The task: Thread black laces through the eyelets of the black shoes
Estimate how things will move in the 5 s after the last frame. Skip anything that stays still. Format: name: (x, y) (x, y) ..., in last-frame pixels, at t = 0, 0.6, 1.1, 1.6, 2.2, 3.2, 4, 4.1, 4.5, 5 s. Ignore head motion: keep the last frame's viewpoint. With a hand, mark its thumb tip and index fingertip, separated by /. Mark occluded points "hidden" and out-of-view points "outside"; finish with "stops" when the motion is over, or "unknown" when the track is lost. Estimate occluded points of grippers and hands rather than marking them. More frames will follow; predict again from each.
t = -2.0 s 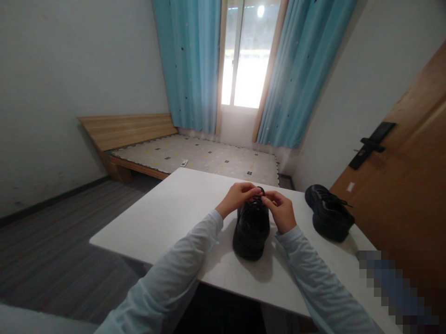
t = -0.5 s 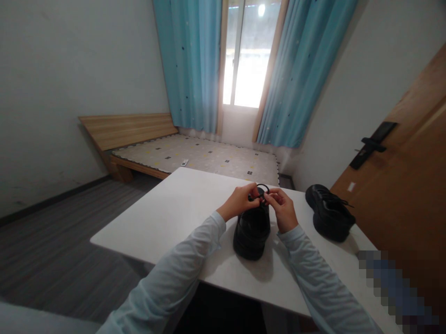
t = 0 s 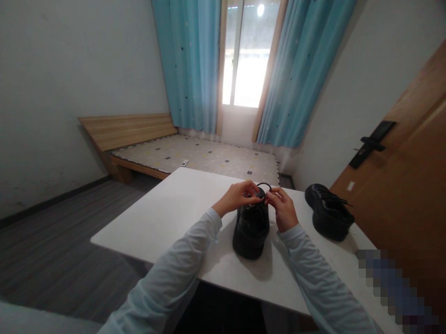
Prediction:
black shoelace: (263, 192) (260, 198) (259, 197) (257, 196) (257, 201) (258, 205) (257, 206) (258, 206) (260, 208) (256, 203)
left hand: (260, 201)/(258, 193) (251, 192)/(251, 196) (253, 187)/(244, 195) (247, 177)/(248, 185) (245, 175)/(242, 184) (249, 184)/(241, 189) (253, 204)/(254, 200) (253, 206)/(254, 202) (249, 204)/(250, 202) (247, 204)/(249, 203)
right hand: (266, 192)/(269, 194) (273, 190)/(275, 193) (275, 189)/(275, 192) (276, 188)/(277, 191) (274, 189)/(277, 193) (269, 198)/(278, 201) (260, 208)/(265, 209) (262, 209)/(267, 210) (265, 216)/(271, 219) (265, 200)/(255, 206)

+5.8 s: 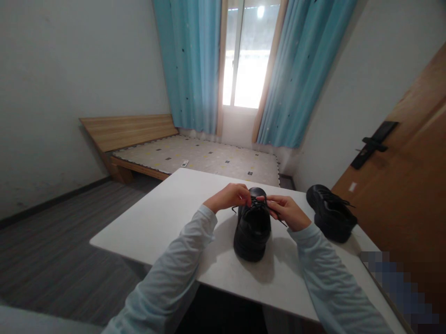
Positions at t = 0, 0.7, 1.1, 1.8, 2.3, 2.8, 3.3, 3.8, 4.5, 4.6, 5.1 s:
left hand: (246, 203)/(250, 206) (246, 198)/(250, 204) (249, 197)/(251, 197) (260, 202)/(258, 203) (262, 204)/(258, 203) (257, 204)/(256, 203) (257, 201)/(253, 199) (254, 203)/(252, 202) (248, 204)/(247, 206) stops
right hand: (265, 202)/(256, 199) (264, 198)/(257, 199) (265, 198)/(258, 198) (261, 202)/(257, 198) (261, 203)/(257, 199) (261, 202)/(260, 203) (262, 201)/(265, 203) (266, 203)/(269, 206) (273, 208)/(276, 210) (273, 209)/(276, 211) (273, 212)/(276, 213)

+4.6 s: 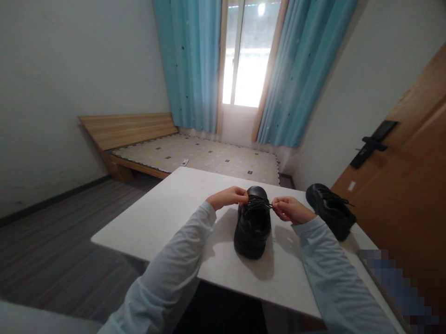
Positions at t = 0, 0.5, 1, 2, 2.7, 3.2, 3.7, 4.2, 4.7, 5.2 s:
black shoe: (252, 225) (253, 225) (253, 225) (251, 223) (253, 222) (273, 211) (301, 200) (301, 201) (301, 201) (298, 196)
black shoelace: (259, 202) (259, 203) (259, 203) (300, 185) stops
left hand: (247, 202)/(246, 204) (247, 203)/(245, 206) (247, 204)/(243, 206) (242, 194)/(245, 195) (239, 196)/(243, 196) (237, 196)/(243, 194) (237, 196)/(242, 195) stops
right hand: (274, 207)/(276, 208) (273, 210)/(276, 211) (271, 211)/(275, 211) (255, 212)/(252, 213) (256, 239)/(251, 222) (286, 213)/(279, 202) (304, 200)/(303, 195) (307, 208)/(308, 200) (310, 202)/(309, 193) (296, 204)/(291, 201)

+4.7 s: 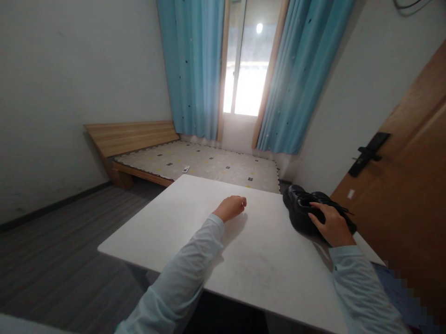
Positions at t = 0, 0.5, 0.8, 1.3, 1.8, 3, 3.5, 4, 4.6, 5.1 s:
black shoe: (302, 211) (299, 207) (298, 203) (299, 208) (299, 209) (255, 227) (256, 230) stops
black shoelace: (302, 197) (302, 197) (302, 197) (302, 197) (302, 197) (302, 197) (302, 197) (262, 211) (261, 209) (268, 209)
left hand: (240, 207)/(245, 207) (241, 206)/(244, 207) (240, 206)/(244, 207) (240, 207)/(243, 208) (240, 207)/(243, 209) (239, 200)/(242, 199) (250, 198)/(255, 195) (254, 203)/(262, 199) (260, 209)/(266, 207) (262, 220)/(265, 205)
right hand: (310, 212)/(309, 203) (297, 215)/(293, 211) (292, 216)/(289, 212) (300, 216)/(298, 204) (303, 214)/(296, 203) (250, 240)/(244, 232) (256, 228)/(255, 216) (259, 218)/(265, 211) (262, 213)/(265, 210) (272, 204)/(275, 207)

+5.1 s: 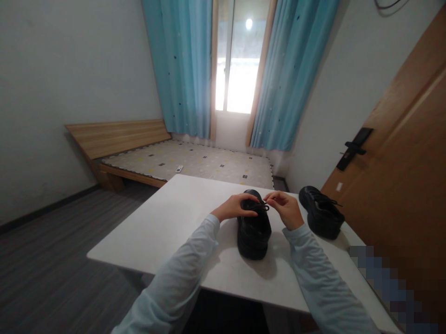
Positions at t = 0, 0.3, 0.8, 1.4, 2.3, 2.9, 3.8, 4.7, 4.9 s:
left hand: (257, 215)/(259, 201) (256, 217)/(257, 195) (254, 215)/(257, 198) (249, 193)/(245, 195) (253, 204)/(254, 199) (256, 216)/(256, 204) stops
right hand: (267, 199)/(269, 202) (292, 188)/(289, 192) (270, 198)/(273, 198) (261, 208)/(259, 207) (260, 210)/(256, 209) (258, 209)/(260, 209) (263, 212)/(254, 209) (265, 199)/(265, 201) (262, 203)/(269, 203)

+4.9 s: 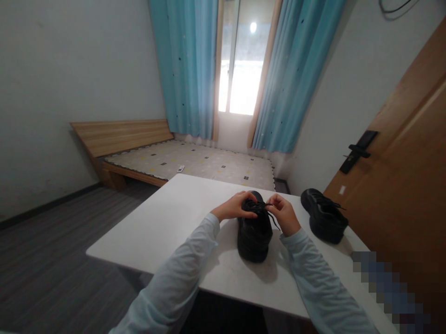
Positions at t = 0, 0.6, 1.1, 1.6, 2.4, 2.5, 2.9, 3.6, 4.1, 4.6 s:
black shoelace: (266, 207) (274, 213) (269, 213) (268, 213) (267, 212) (268, 212) (268, 208) (269, 207) (270, 205) (272, 202)
right hand: (264, 204)/(271, 205) (311, 188)/(302, 187) (265, 205)/(267, 207) (262, 206)/(265, 209) (261, 200)/(265, 204) (262, 201)/(265, 204) (267, 204)/(268, 197) (267, 203)/(269, 205) (274, 196)/(278, 200) (283, 192)/(286, 197)

